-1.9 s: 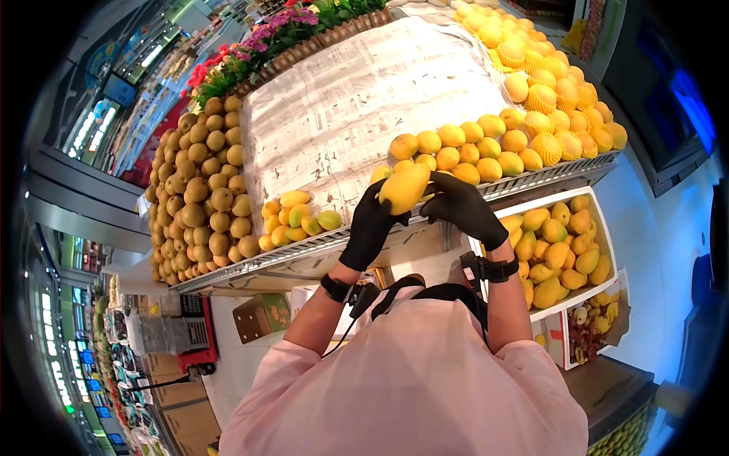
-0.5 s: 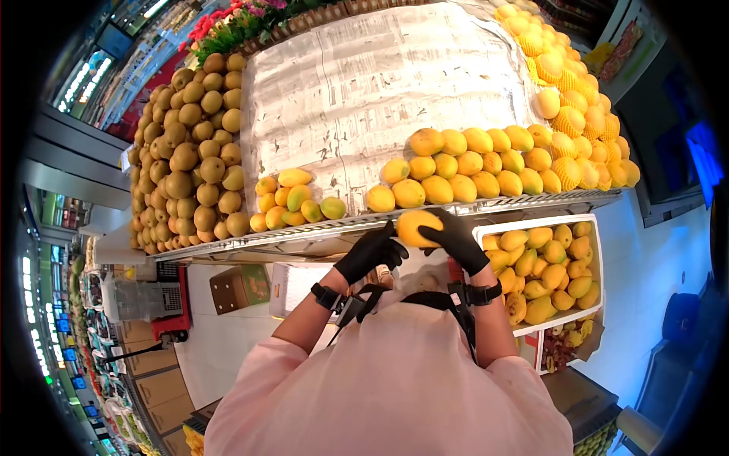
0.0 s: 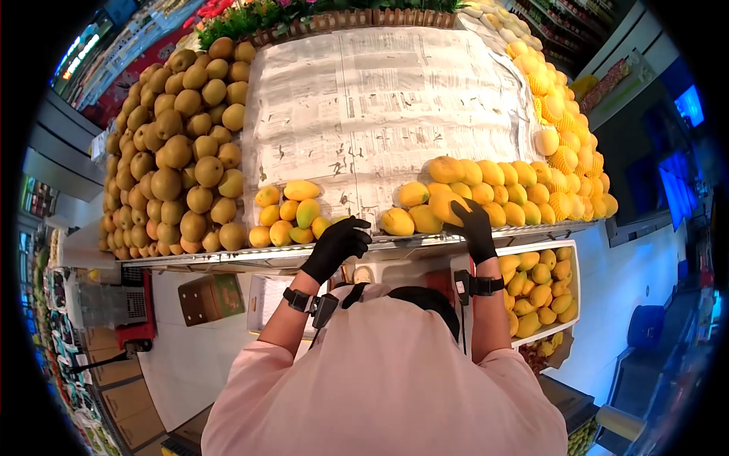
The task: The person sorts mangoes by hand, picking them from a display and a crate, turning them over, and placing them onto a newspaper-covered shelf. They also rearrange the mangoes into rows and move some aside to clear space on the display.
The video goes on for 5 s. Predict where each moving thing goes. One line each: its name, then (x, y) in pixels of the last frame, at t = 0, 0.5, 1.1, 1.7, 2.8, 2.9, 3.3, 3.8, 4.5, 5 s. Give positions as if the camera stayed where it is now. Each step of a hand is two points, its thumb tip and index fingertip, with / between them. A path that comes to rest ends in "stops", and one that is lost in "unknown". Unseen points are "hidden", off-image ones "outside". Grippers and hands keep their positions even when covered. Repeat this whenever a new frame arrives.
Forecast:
yellow mango: (449, 206) (429, 172) (420, 170) stops
yellow mango with green tip: (339, 220) (339, 220) (339, 220) (339, 220) (342, 227) (343, 225) (344, 217) (348, 188) (342, 189) (340, 192)
left hand: (354, 227)/(366, 226) (322, 208)/(334, 207) (319, 208)/(329, 206) (314, 205)/(316, 208) (264, 209)/(265, 224) (268, 207)/(269, 221) (290, 208)/(291, 206) (311, 198)/(318, 187) (342, 206)/(331, 175) (341, 209)/(328, 180)
right hand: (454, 208)/(455, 199) (427, 175)/(437, 163) (417, 169)/(436, 165) (447, 194)/(446, 197) (341, 240)/(341, 214) (341, 237)/(341, 212) (341, 227)/(346, 210) (346, 190)/(348, 183) (356, 202)/(354, 180) (353, 209)/(357, 187)

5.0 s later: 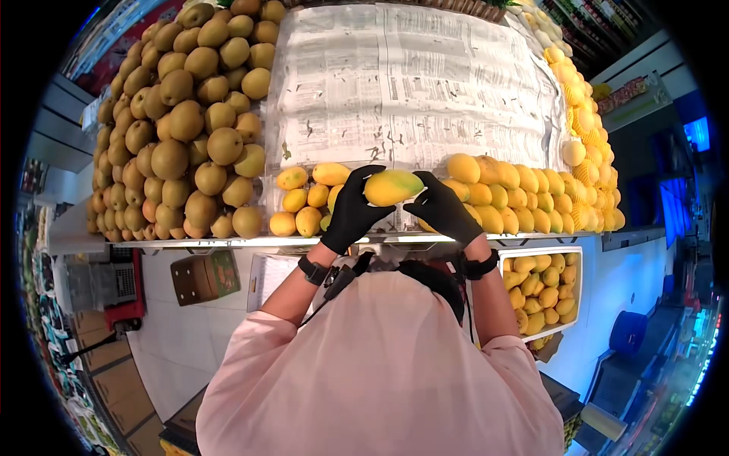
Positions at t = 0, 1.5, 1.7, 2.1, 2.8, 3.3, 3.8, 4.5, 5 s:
yellow mango with green tip: (393, 187) (369, 174) (384, 187) (413, 204) (416, 203) (419, 198) (415, 193) (413, 230) (451, 203)
left hand: (395, 207)/(381, 172) (374, 197)/(356, 160) (385, 210)/(375, 170) (409, 227)/(400, 184) (393, 200)/(399, 193) (413, 220)/(404, 176) (412, 212)/(407, 183) (406, 225)/(410, 219) (394, 203)/(404, 206)
right hand: (408, 209)/(413, 184) (555, 244)/(562, 227) (476, 219)/(483, 195) (424, 218)/(430, 185) (427, 212)/(425, 194) (426, 216)/(433, 180) (426, 215)/(431, 183) (422, 236)/(423, 223) (447, 209)/(453, 197)

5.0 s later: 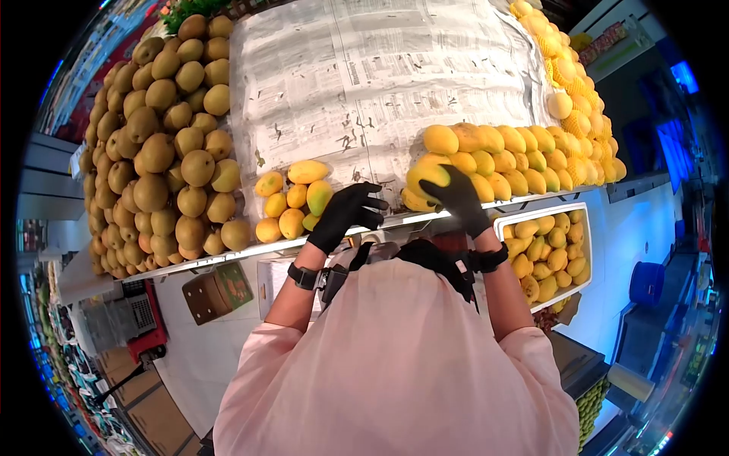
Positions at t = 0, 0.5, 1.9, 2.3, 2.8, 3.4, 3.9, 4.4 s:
yellow mango with green tip: (428, 179) (406, 163) stops
orange-yellow mango with dark spots: (336, 215) (336, 215) (336, 215) (336, 215) (332, 211) (352, 199) (375, 193) (370, 189)
left hand: (365, 190)/(378, 191) (344, 201)/(359, 201) (279, 194)/(288, 201) (274, 205)/(276, 201) (281, 218)/(284, 213) (307, 205)/(312, 200) (357, 186)/(369, 186) (365, 200)/(369, 183)
right hand: (423, 186)/(430, 173) (395, 164)/(417, 161) (406, 184)/(410, 190) (350, 209)/(350, 197) (334, 221)/(341, 207) (361, 194)/(358, 188) (395, 178)/(387, 186) (401, 182)/(390, 176)

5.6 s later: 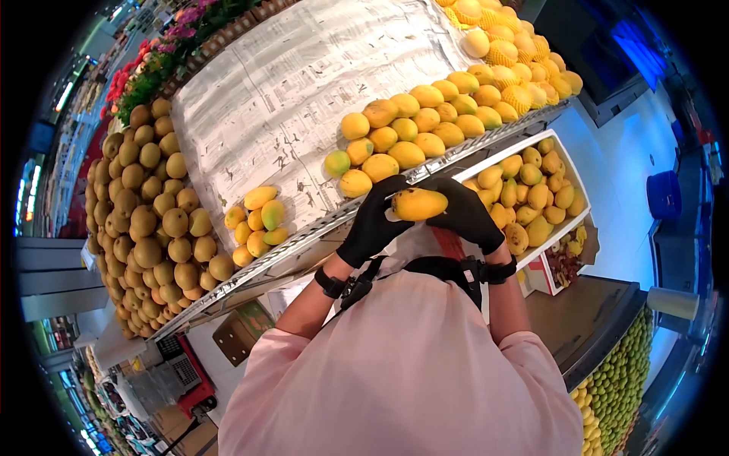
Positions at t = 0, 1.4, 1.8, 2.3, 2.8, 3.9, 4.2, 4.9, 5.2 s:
orange-yellow mango with dark spots: (419, 204) (470, 233) (496, 194) (512, 142) (490, 60) (461, 60) (461, 60) (455, 63) (454, 59)
left hand: (413, 224)/(404, 183) (452, 249)/(442, 226) (390, 194)/(389, 181) (316, 177)/(320, 167) (295, 168)/(297, 160) (296, 179)/(292, 168) (300, 183)/(295, 171) (291, 209)/(292, 201) (292, 206)/(291, 197)
right hand: (430, 223)/(428, 189) (476, 246)/(466, 221) (502, 198)/(494, 190) (525, 145)/(512, 145) (494, 57)/(496, 67) (491, 61)/(494, 70) (490, 71)/(491, 76) (456, 72)/(459, 57) (451, 64)/(461, 53)

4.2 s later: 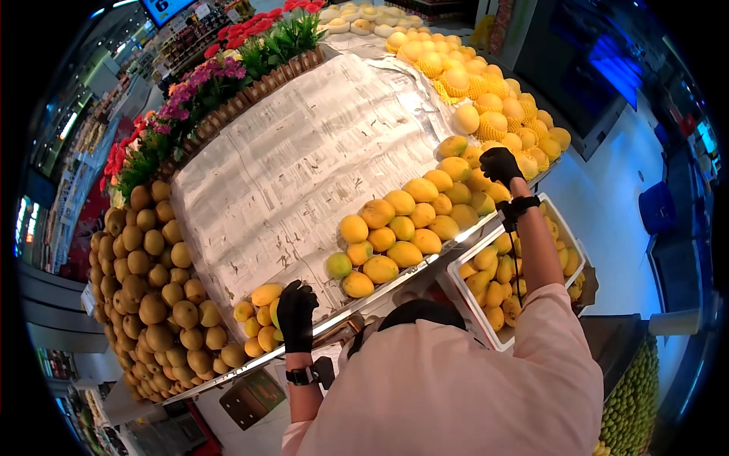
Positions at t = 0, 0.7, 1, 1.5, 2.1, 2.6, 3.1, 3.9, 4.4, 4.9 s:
speckled yellow-green mango: (277, 311) (277, 311) (277, 311) (277, 311) (277, 311) (277, 311) (277, 316) (283, 299) (281, 303) (300, 307)
left hand: (307, 295)/(301, 281) (301, 319)/(300, 309) (301, 316)/(300, 306) (308, 300)/(311, 300) (255, 323)/(264, 332) (251, 344)/(257, 350) (245, 351)/(251, 357) (242, 337)/(250, 335) (260, 317)/(272, 304) (308, 329)/(276, 299)
right hand: (482, 158)/(483, 162) (448, 157)/(451, 139) (443, 150)/(453, 137) (467, 169)/(470, 172) (394, 232)/(391, 232) (318, 307)/(310, 302) (284, 315)/(263, 314) (280, 309)/(279, 296) (283, 321)/(271, 289) (313, 316)/(296, 287)

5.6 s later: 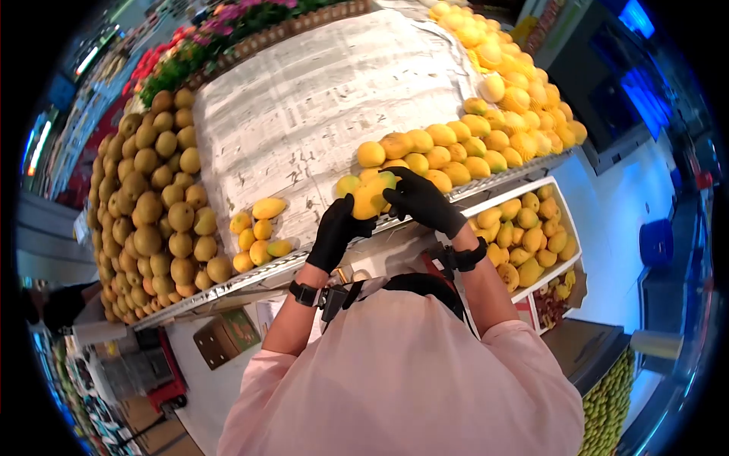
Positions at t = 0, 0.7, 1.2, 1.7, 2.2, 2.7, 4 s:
speckled yellow-green mango: (375, 195) (473, 162) (465, 106) (452, 109) stops
left hand: (351, 196)/(363, 197) (411, 213)/(410, 199) (371, 244)/(369, 232) (359, 253)/(356, 240) (380, 231)/(380, 220) (379, 228)/(377, 234) (255, 229)/(262, 242)
right hand: (385, 193)/(385, 177) (491, 166)/(481, 158) (465, 110)/(474, 98) (455, 107)/(461, 101) (483, 119)/(484, 118) (491, 169)/(486, 176) (401, 176)/(397, 179)

